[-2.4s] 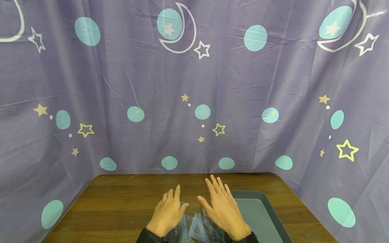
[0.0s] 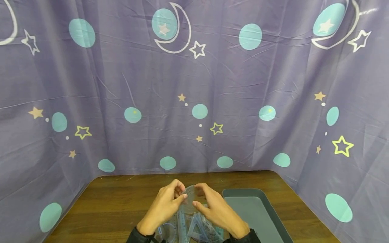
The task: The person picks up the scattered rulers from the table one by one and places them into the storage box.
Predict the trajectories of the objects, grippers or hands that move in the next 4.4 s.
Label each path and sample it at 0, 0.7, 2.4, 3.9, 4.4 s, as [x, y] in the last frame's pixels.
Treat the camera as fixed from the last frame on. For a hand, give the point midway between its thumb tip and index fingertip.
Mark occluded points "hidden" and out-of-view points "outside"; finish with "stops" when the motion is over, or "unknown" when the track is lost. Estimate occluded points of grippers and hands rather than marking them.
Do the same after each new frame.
clear plastic protractor: [191, 200] [195, 198] [241, 226] stops
clear triangular set square: hidden hidden [172, 229] [174, 223] [183, 209]
right hand: [196, 197] [202, 197] [251, 212] [245, 207] [225, 203]

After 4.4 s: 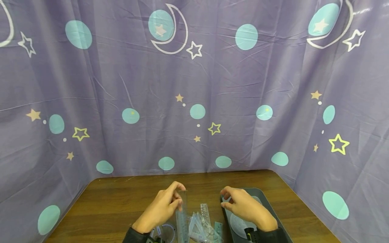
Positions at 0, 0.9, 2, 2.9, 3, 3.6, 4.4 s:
clear triangular set square: [181, 209] [194, 196] [222, 198] [245, 217] [245, 219] [242, 226] [242, 226]
left hand: [187, 198] [192, 196] [191, 189] [180, 193] [178, 195] [176, 206] [186, 227]
right hand: [223, 202] [200, 205] [223, 199] [250, 215] [251, 217] [248, 214] [246, 214]

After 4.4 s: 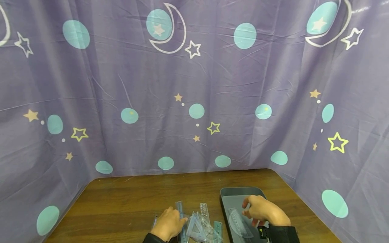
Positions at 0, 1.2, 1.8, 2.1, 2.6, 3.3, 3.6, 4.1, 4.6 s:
blue straight ruler: [181, 221] [184, 221] [177, 219] [176, 215] [187, 205] [204, 206] [204, 206] [215, 202] [233, 201]
left hand: [186, 227] [187, 232] [181, 226] [178, 221] [188, 205] [206, 211] [207, 212] [202, 203] [181, 194]
right hand: [246, 213] [246, 213] [246, 213] [246, 212] [234, 210] [211, 210] [212, 210] [221, 204] [239, 201]

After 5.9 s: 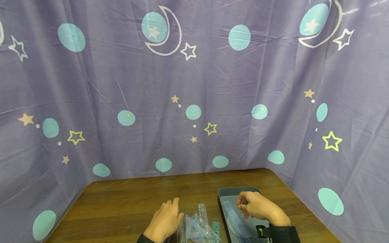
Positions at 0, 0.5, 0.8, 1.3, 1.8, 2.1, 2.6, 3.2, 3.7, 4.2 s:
clear straight ruler: [181, 229] hidden hidden hidden [176, 220] [178, 208] [192, 202] [197, 203] [200, 202] [218, 198]
left hand: [185, 211] [191, 232] [190, 233] unknown
right hand: [242, 209] [242, 208] [242, 208] [242, 209] [241, 209] [235, 210] [215, 209] [202, 205] [205, 202] [221, 197]

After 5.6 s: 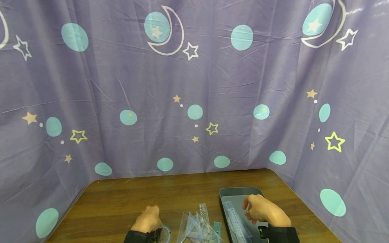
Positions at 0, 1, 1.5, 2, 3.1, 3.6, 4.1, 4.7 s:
blue triangular set square: hidden hidden hidden hidden [160, 223] [162, 221] [180, 202] [193, 199]
right hand: [250, 214] [247, 214] [247, 214] [246, 215] [246, 213] [244, 213] [230, 202] [204, 199]

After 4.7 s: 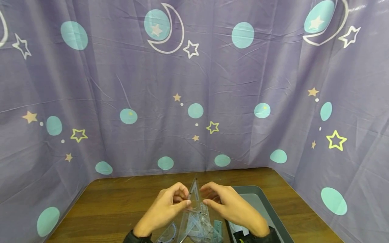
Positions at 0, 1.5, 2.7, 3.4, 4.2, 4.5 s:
blue triangular set square: [194, 198] [237, 200] [243, 231] stops
blue plastic protractor: [168, 234] [168, 234] [167, 224] [170, 224] [168, 217] [167, 214]
left hand: [194, 202] [178, 199] [168, 228] [172, 233] unknown
right hand: [205, 198] [242, 199] [247, 209] [247, 210] [246, 211] [243, 210]

